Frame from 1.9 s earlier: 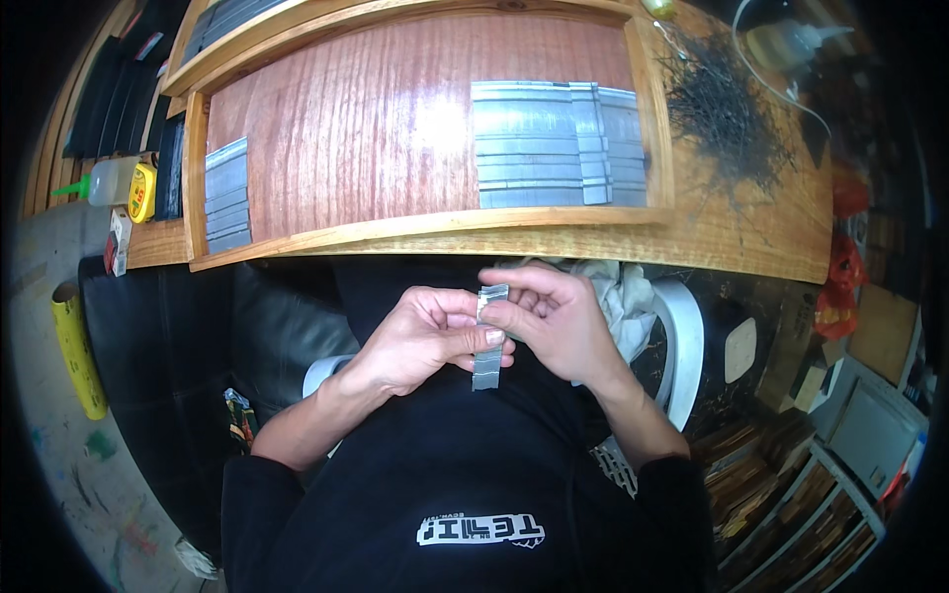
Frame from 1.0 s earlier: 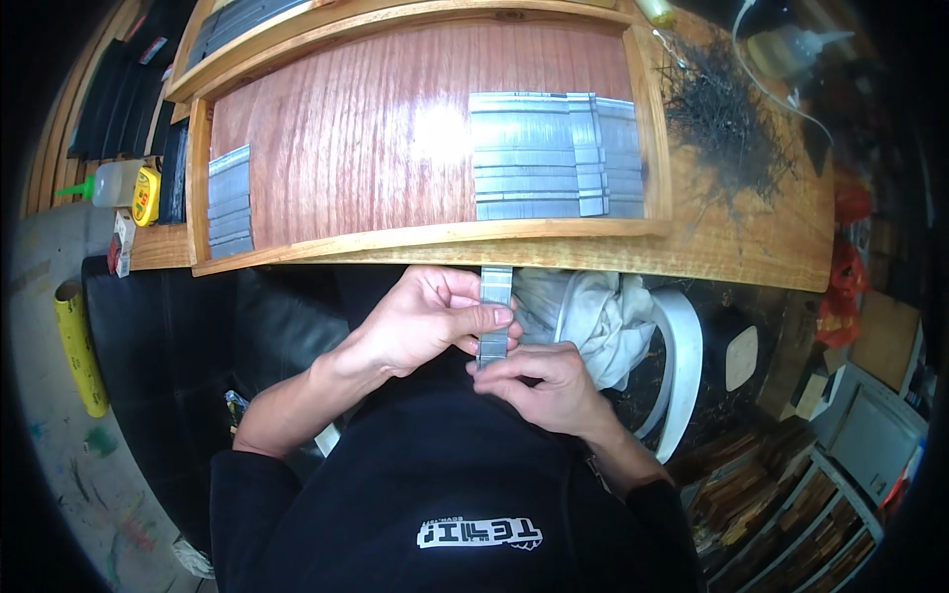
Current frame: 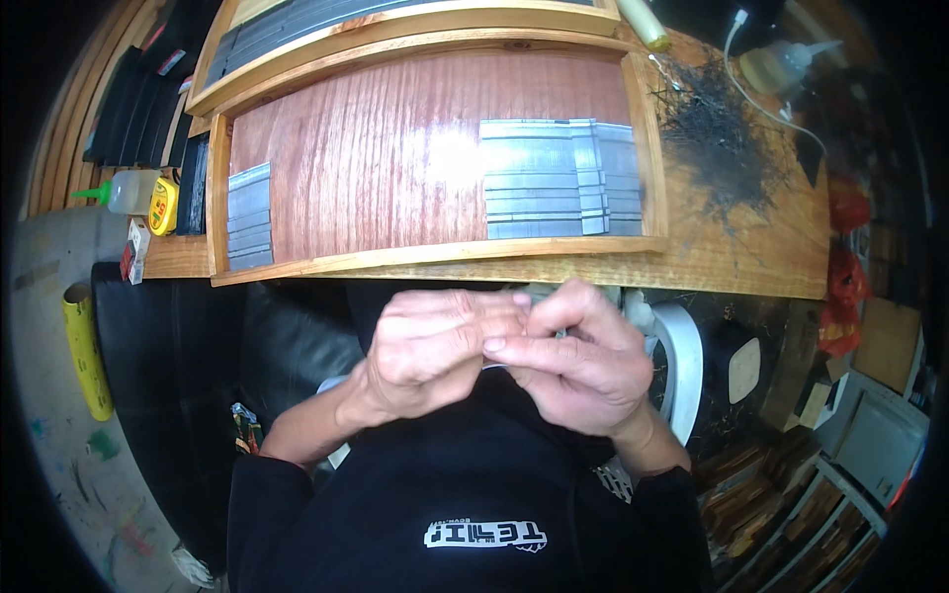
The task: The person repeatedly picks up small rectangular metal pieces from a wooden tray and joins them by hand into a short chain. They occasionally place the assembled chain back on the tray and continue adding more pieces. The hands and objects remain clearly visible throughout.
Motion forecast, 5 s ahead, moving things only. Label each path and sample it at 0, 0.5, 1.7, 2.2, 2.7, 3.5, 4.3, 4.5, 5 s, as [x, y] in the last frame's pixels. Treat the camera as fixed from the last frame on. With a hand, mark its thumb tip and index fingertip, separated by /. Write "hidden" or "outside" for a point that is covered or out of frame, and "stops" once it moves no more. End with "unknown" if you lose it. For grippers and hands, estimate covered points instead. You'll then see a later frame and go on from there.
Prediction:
stack of thin grey metal strips: [511, 332] [532, 332] [477, 337] [479, 337] [481, 357] [484, 368] [482, 366] [483, 365] [485, 355]
left hand: [495, 333]/[519, 320] [512, 360]/[526, 343] [488, 331]/[501, 326] [490, 327]/[502, 324] [493, 353]/[505, 342] [494, 365]/[507, 353] [491, 364]/[506, 348] [492, 363]/[506, 348] [494, 351]/[507, 341]
right hand: [489, 364]/[491, 333] [496, 336]/[498, 317] [485, 315]/[468, 309] [482, 304]/[473, 311] [481, 328]/[475, 329] [485, 341]/[485, 315] [487, 339]/[488, 310] [488, 340]/[488, 311] [490, 331]/[483, 307]

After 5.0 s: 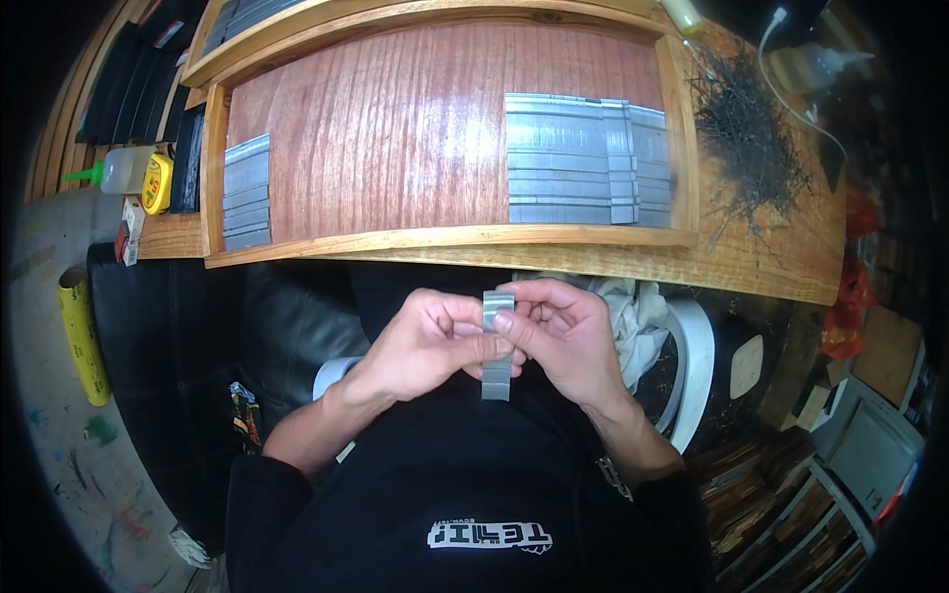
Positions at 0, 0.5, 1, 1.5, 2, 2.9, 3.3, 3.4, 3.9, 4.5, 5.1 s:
stack of thin grey metal strips: [497, 345] [494, 326] [494, 354] [497, 357] [496, 357] [503, 362] [503, 361] [503, 361] [505, 360] [569, 366] [526, 355]
left hand: [507, 342]/[521, 331] [502, 318]/[517, 312] [506, 351]/[518, 342] [508, 354]/[522, 340] [506, 354]/[521, 341] [510, 355]/[527, 345] [511, 357]/[528, 344] [511, 357]/[528, 344] [510, 355]/[528, 345] [497, 327]/[511, 317] [524, 352]/[539, 342]
right hand: [503, 320]/[496, 294] [501, 293]/[490, 286] [500, 325]/[497, 296] [501, 325]/[500, 299] [502, 322]/[500, 300] [509, 328]/[503, 320] [509, 326]/[503, 322] [509, 321]/[503, 321] [511, 319]/[508, 321] [598, 320]/[591, 319] [542, 322]/[533, 319]

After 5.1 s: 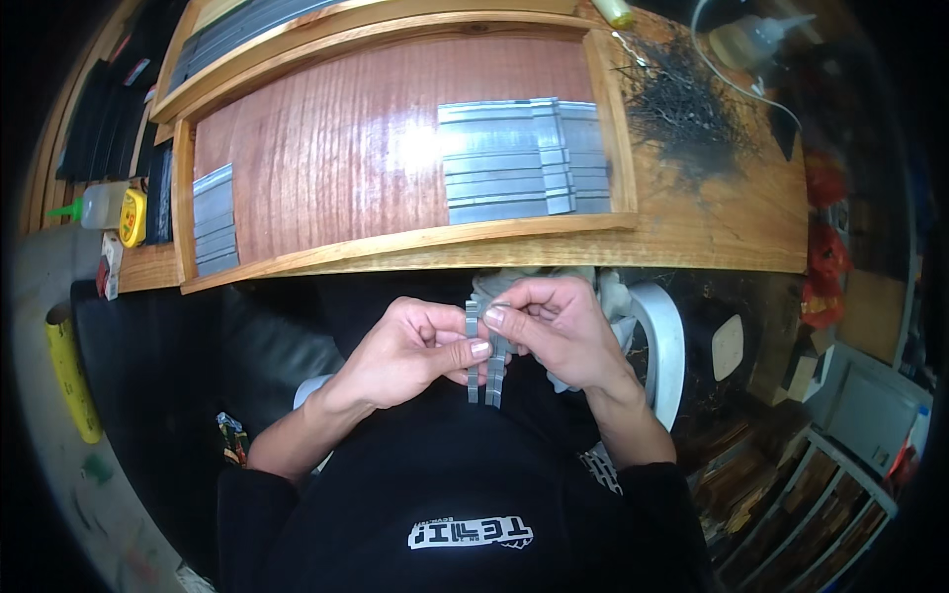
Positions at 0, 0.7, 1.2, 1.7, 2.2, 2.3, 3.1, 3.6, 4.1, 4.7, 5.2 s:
stack of thin grey metal strips: [486, 351] [455, 334] [452, 326] [455, 355] [451, 360] [452, 360] [456, 359] [457, 359] [457, 362] [498, 357] [513, 362]
left hand: [484, 348]/[499, 338] [467, 327]/[478, 320] [462, 316]/[473, 310] [467, 350]/[477, 339] [463, 355]/[473, 344] [464, 355]/[473, 345] [465, 354]/[479, 338] [463, 353]/[477, 338] [465, 356]/[477, 347] [451, 332]/[460, 315] [479, 348]/[491, 336]
right hand: [496, 317]/[488, 316] [456, 301]/[445, 297] [454, 292]/[444, 294] [449, 320]/[437, 308] [452, 330]/[448, 301] [450, 330]/[449, 304] [452, 328]/[452, 306] [458, 323]/[459, 306] [459, 325]/[454, 324] [514, 306]/[505, 308] [525, 314]/[515, 313]

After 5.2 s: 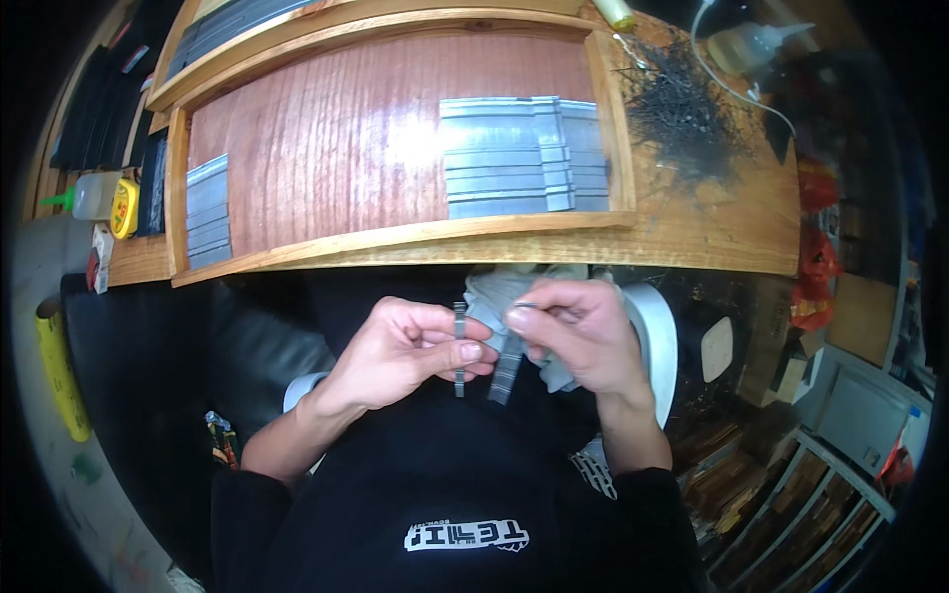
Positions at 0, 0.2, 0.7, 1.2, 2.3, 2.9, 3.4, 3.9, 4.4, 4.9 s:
stack of thin grey metal strips: [509, 360] [462, 354] [454, 340] [451, 320] [448, 323] [450, 340] [451, 350] stops
left hand: [475, 346]/[487, 333] [468, 348]/[480, 338] [465, 338]/[475, 332] [461, 314]/[473, 309] [456, 315]/[468, 314] [460, 339]/[471, 333] [462, 344]/[473, 339] stops
right hand: [523, 311]/[512, 311] [465, 320]/[457, 314] [456, 305]/[447, 304] [451, 288]/[440, 292] [448, 289]/[434, 295] [448, 313]/[440, 313] [448, 321]/[442, 318] [444, 324]/[439, 320] [448, 327]/[438, 318] [450, 328]/[440, 316]

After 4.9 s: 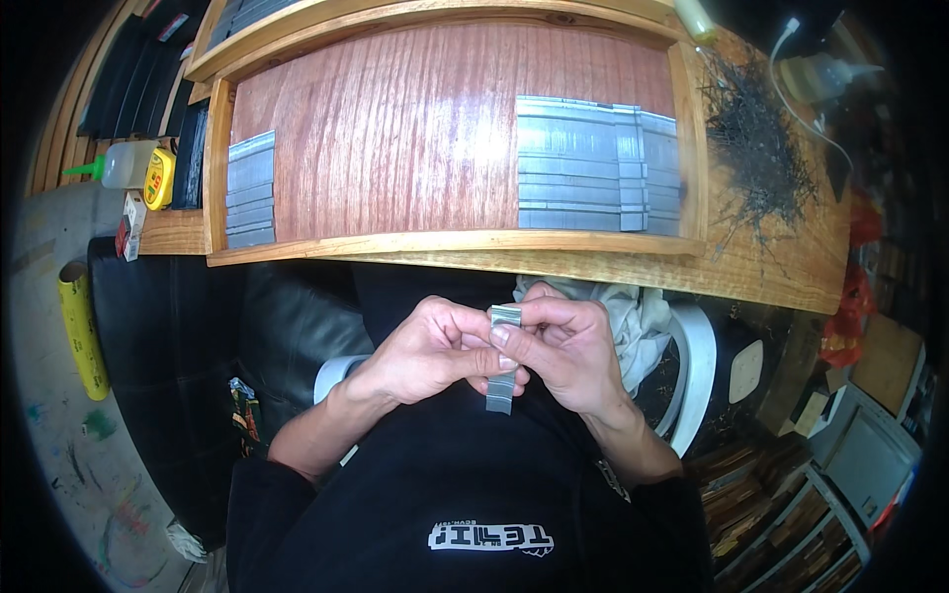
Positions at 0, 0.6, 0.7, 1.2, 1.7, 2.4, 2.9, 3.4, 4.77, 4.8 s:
stack of thin grey metal strips: [503, 359] [498, 359] [499, 359] [498, 359] [497, 363] [497, 363] [374, 197] [246, 5] [268, 9] [269, 9]
left hand: [511, 358]/[526, 349] [508, 355]/[521, 346] [507, 355]/[520, 348] [508, 359]/[521, 351] [508, 359]/[521, 353] [505, 361]/[517, 353] [490, 359]/[497, 331] [228, 174]/[194, 127] [265, 55]/[237, 26] [267, 55]/[239, 26]
right hand: [501, 335]/[492, 321] [498, 332]/[487, 321] [498, 333]/[487, 321] [497, 337]/[488, 327] [495, 335]/[489, 327] [495, 335]/[488, 327] [477, 359]/[467, 329] outside outside outside

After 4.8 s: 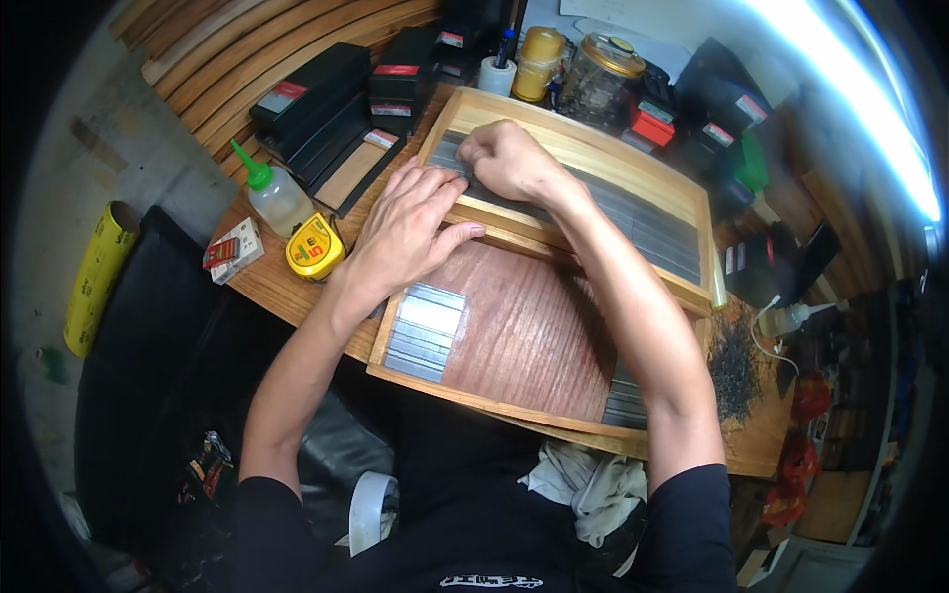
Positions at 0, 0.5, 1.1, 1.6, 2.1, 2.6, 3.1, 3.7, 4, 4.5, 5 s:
narrow bundle of dark metal strips: hidden hidden hidden hidden hidden [435, 330] [388, 338] [397, 346] stops
single thin shiny metal strip: hidden hidden hidden hidden hidden [465, 351] hidden hidden hidden [496, 361] hidden
left hand: [481, 229]/[461, 177] [471, 220]/[457, 171] [416, 247]/[412, 214] [463, 413]/[455, 374] [457, 322]/[458, 291] [442, 320]/[446, 305] [384, 315]/[393, 297] [391, 322]/[403, 306] [395, 319]/[405, 304] stops
right hand: [475, 151]/[469, 153] [492, 158]/[486, 167] [471, 144]/[458, 164] [477, 250]/[471, 276] [487, 236]/[473, 268] [489, 325]/[491, 322] [463, 362]/[461, 358] [495, 360]/[498, 360] [492, 357]/[496, 345] [518, 347]/[512, 338] [491, 363]/[488, 358]

